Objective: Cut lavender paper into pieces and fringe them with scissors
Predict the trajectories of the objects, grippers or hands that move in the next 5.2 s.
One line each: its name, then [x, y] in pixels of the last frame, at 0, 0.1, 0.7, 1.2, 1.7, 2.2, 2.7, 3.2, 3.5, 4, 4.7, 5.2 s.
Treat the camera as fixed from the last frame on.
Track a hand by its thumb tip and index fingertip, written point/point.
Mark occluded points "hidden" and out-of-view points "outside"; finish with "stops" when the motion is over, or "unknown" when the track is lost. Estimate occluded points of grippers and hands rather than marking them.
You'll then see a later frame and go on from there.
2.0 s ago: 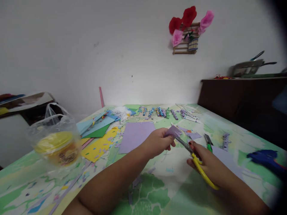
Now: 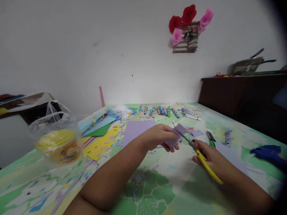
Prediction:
small lavender paper piece: [177, 134] [176, 134] [177, 129] [180, 132] [182, 132] [182, 133] [182, 135] [172, 120] [172, 121] [178, 129] [180, 133] [180, 133]
left hand: [179, 138]/[180, 143] [180, 141]/[180, 144] [178, 134]/[176, 142] [180, 136]/[176, 143] [182, 141]/[180, 144] [184, 142]/[183, 145] [184, 142]/[183, 145] [176, 126]/[174, 130] [175, 124]/[174, 128] [181, 137]/[178, 142] [180, 139]/[177, 144] [180, 141]/[176, 145]
right hand: [191, 156]/[194, 153] [191, 157]/[193, 152] [191, 157]/[190, 151] [192, 159]/[190, 153] [193, 159]/[193, 154] [194, 160]/[194, 153] [195, 160]/[197, 155] [192, 156]/[192, 148] [191, 154]/[189, 143] [190, 157]/[188, 150] [191, 158]/[189, 149] [191, 157]/[194, 152]

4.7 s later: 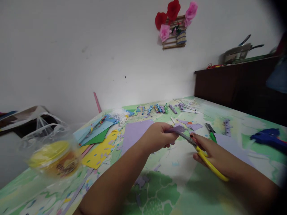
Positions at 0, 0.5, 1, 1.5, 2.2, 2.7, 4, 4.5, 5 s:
yellow-handled scissors: [198, 149] [199, 148] [196, 146] [196, 146] [197, 147] [198, 148] [209, 138] [208, 139] [202, 140]
small lavender paper piece: [177, 130] [176, 129] [166, 119] [172, 123] [176, 126] [177, 126] [165, 115] [172, 126] [170, 133]
left hand: [177, 136]/[175, 141] [178, 138]/[173, 143] [166, 129]/[168, 128] [173, 131]/[172, 135] [175, 136]/[174, 139] [178, 135]/[176, 138] [168, 125]/[171, 118] [171, 127]/[176, 125] [172, 124]/[171, 124]
right hand: [192, 154]/[189, 145] [192, 152]/[195, 147] [190, 150]/[190, 145] [190, 151]/[191, 147] [191, 152]/[190, 147] [191, 152]/[192, 148] [196, 140]/[198, 146] [194, 140]/[196, 145] unknown

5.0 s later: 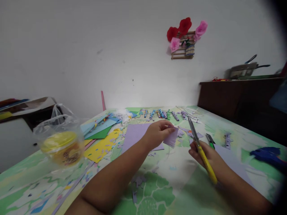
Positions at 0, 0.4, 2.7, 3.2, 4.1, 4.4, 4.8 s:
yellow-handled scissors: [201, 148] [197, 148] [201, 145] [196, 151] [193, 154] [195, 156] [194, 157]
small lavender paper piece: [171, 137] [169, 132] [173, 132] [174, 129] [173, 132] [174, 133] [175, 136]
left hand: [174, 128]/[173, 129] [170, 126]/[171, 127] [179, 131]/[178, 134] [178, 132]/[180, 134] [178, 137]/[179, 139] [178, 139]/[180, 141] [179, 142]/[182, 143]

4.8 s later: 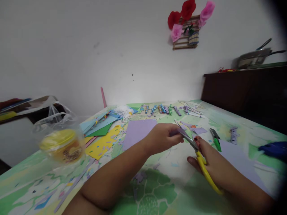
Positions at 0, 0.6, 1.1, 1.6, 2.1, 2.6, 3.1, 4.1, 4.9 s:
small lavender paper piece: [177, 132] [177, 132] [172, 138] [171, 138] [170, 138] [170, 133] [171, 134] [173, 141] [172, 141]
left hand: [182, 139]/[184, 140] [183, 139]/[183, 142] [184, 138]/[181, 140] [181, 140]/[181, 141] [181, 140]/[181, 141] [179, 130]/[178, 132] [180, 131]/[179, 134] [177, 135]/[179, 137] [177, 138]/[177, 140]
right hand: [187, 156]/[188, 138] [188, 158]/[186, 149] [189, 158]/[190, 154] [188, 157]/[188, 150] [188, 156]/[189, 150] [190, 155]/[190, 147] [190, 155]/[193, 148] [190, 157]/[193, 151] [191, 159]/[192, 153]

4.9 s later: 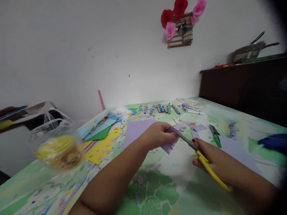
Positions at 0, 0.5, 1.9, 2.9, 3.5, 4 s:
yellow-handled scissors: [198, 153] [199, 153] [201, 151] [203, 150] [201, 146] [198, 146]
small lavender paper piece: [171, 142] [171, 142] [175, 141] [176, 141] [174, 139] [171, 134]
left hand: [175, 138]/[176, 140] [177, 138]/[175, 140] [179, 134]/[177, 137] [180, 136]/[176, 140] [180, 135]/[181, 136] [175, 131]/[175, 132]
right hand: [191, 158]/[192, 152] [192, 157]/[192, 152] [192, 155]/[193, 143] [194, 153]/[198, 146] [193, 150]/[199, 147] [191, 150]/[191, 141]

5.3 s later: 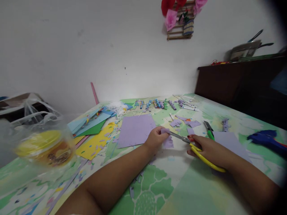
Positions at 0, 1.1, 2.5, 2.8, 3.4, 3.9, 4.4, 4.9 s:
small lavender paper piece: [167, 139] [164, 132] [168, 135] [169, 135] [170, 132] [169, 132] [168, 131] [165, 127]
left hand: [171, 134]/[169, 134] [167, 127]/[165, 128] [173, 132]/[173, 134] [174, 132]/[173, 134] [176, 130]/[172, 135] [177, 130]/[173, 134] [174, 128]/[171, 131] [171, 124]/[170, 126]
right hand: [188, 150]/[188, 143] [188, 147]/[189, 140] [189, 149]/[192, 146] [189, 150]/[193, 149] [188, 149]/[193, 147] [188, 149]/[195, 149] [188, 148]/[195, 147] [188, 147]/[194, 146]

